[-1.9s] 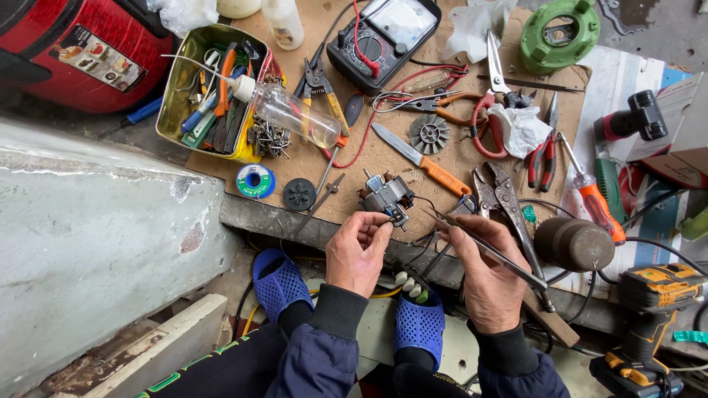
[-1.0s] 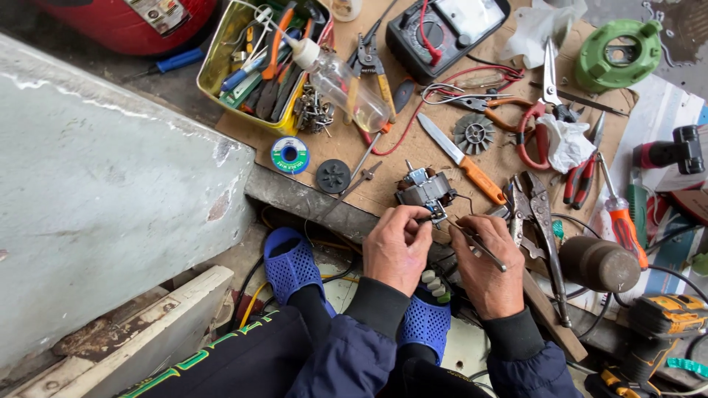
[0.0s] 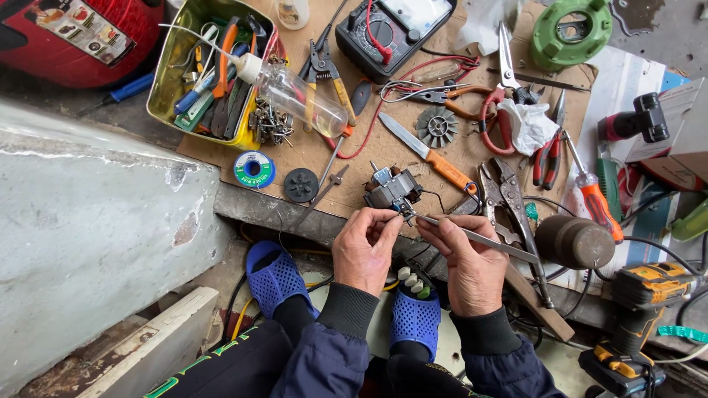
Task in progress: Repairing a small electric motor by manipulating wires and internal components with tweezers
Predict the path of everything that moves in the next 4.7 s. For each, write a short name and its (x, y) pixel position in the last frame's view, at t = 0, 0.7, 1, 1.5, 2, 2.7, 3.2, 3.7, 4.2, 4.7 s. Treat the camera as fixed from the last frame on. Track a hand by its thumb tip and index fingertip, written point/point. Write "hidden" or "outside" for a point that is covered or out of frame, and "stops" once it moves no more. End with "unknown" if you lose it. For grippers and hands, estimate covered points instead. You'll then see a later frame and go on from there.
long metal tweezers: (479, 239) (476, 241) (478, 241) (475, 241) (475, 241) (467, 251) (474, 245) stops
right hand: (444, 224)/(452, 223) (438, 226)/(447, 226) (445, 225)/(451, 224) (443, 226)/(448, 225) (443, 225)/(447, 224) (424, 233)/(434, 228) (435, 228)/(443, 226) stops

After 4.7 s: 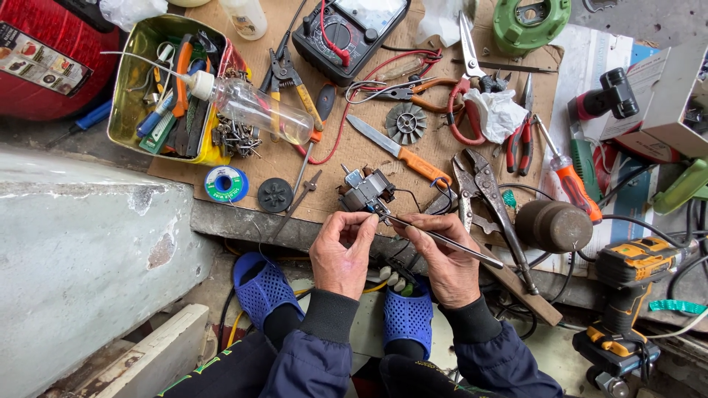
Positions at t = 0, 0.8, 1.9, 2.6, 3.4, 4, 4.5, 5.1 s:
long metal tweezers: (446, 241) (446, 243) (443, 248) (447, 233) (465, 231) (408, 201) stops
right hand: (407, 228)/(413, 225) (409, 231)/(415, 227) (403, 233)/(409, 229) (403, 226)/(407, 221) (430, 216)/(430, 220) (388, 208)/(392, 204) stops

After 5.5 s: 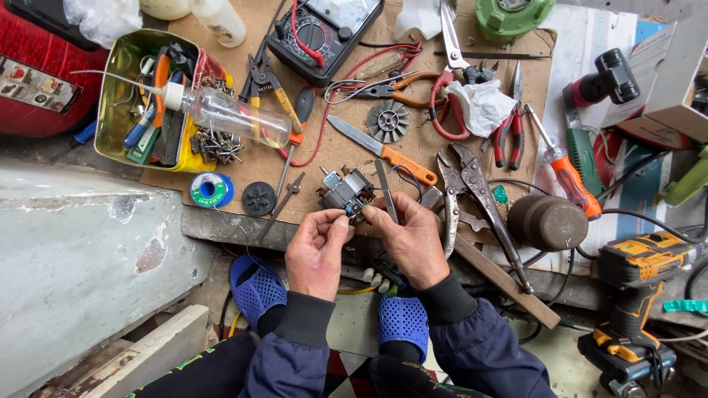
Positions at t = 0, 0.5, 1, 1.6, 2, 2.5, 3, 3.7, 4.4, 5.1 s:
left hand: (346, 220)/(343, 215) (343, 214)/(331, 218) (352, 231)/(345, 221) (347, 228)/(347, 230) (346, 231)/(346, 232) (354, 236)/(341, 224) (352, 226)/(347, 223) (349, 226)/(346, 224) (355, 219)/(345, 223) (350, 214)/(343, 215)
right hand: (365, 210)/(370, 208) (361, 211)/(365, 211) (360, 213)/(364, 212) (363, 216)/(367, 215) (366, 215)/(371, 214) (372, 213)/(377, 213) (375, 216)/(383, 209) (376, 215)/(385, 209) (371, 218)/(377, 210) (369, 215)/(376, 208)

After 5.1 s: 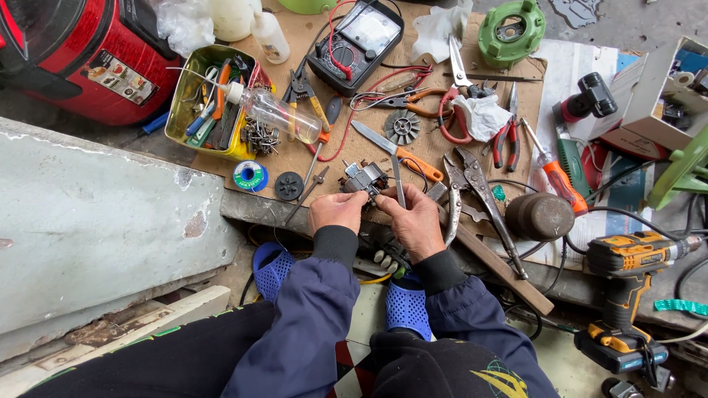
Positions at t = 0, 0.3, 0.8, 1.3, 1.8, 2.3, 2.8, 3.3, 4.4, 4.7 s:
long metal tweezers: (399, 188) (400, 187) (400, 187) (400, 188) (400, 186) (402, 186) (403, 186) (400, 185) (444, 197) (397, 192)
right hand: (381, 197)/(386, 193) (380, 199)/(386, 193) (379, 198)/(386, 193) (381, 198)/(387, 192) (380, 197)/(386, 192) (384, 199)/(390, 196) (385, 198)/(392, 195) (385, 195)/(390, 192) (438, 182)/(422, 203) (387, 198)/(387, 190)

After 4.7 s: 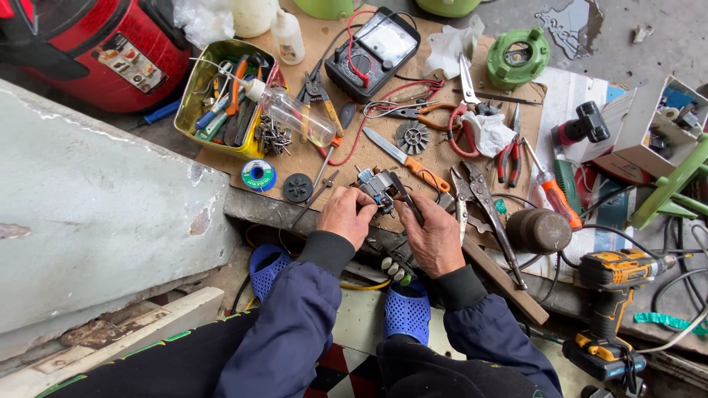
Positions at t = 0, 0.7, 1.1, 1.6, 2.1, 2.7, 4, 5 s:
long metal tweezers: (408, 201) (388, 197) (407, 193) stops
right hand: (398, 207)/(398, 199) (382, 205)/(384, 200) (387, 201)/(389, 197) stops

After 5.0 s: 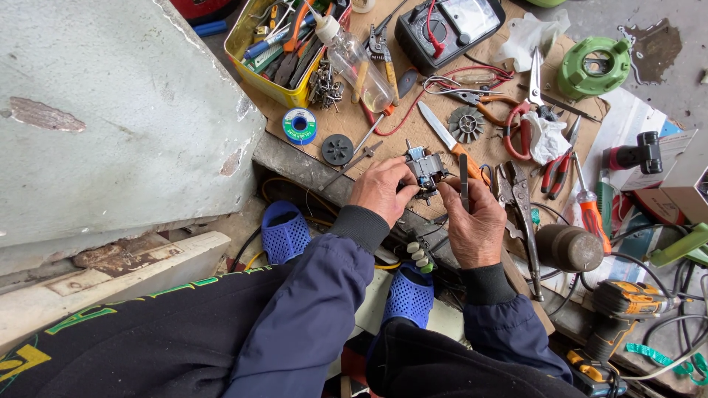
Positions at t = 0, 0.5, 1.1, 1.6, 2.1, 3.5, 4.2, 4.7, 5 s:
long metal tweezers: (465, 187) (464, 187) (504, 210) (520, 246) (497, 269) (469, 270) (514, 195) stops
crumpled white tissue: (547, 138) (547, 138) (547, 138) (547, 138) (547, 138) (547, 138) (547, 138) (543, 145) (590, 143)
small motor carbon brush: hidden hidden (462, 203) (492, 240) (489, 244) hidden (490, 232) (461, 210) (460, 214)
left hand: (414, 191)/(411, 188) (415, 190)/(411, 188) (418, 197)/(416, 179) (501, 255)/(486, 230) (504, 257)/(491, 238) (493, 254)/(488, 246) (496, 245)/(490, 229) (468, 223)/(461, 211) (468, 229)/(467, 216)
right hand: (441, 186)/(446, 185) (440, 187)/(447, 187) (483, 204)/(484, 204) (513, 246)/(507, 242) (503, 250)/(493, 239) (474, 252)/(469, 254) (563, 204)/(556, 198) (548, 158)/(547, 159) (596, 166)/(598, 164)

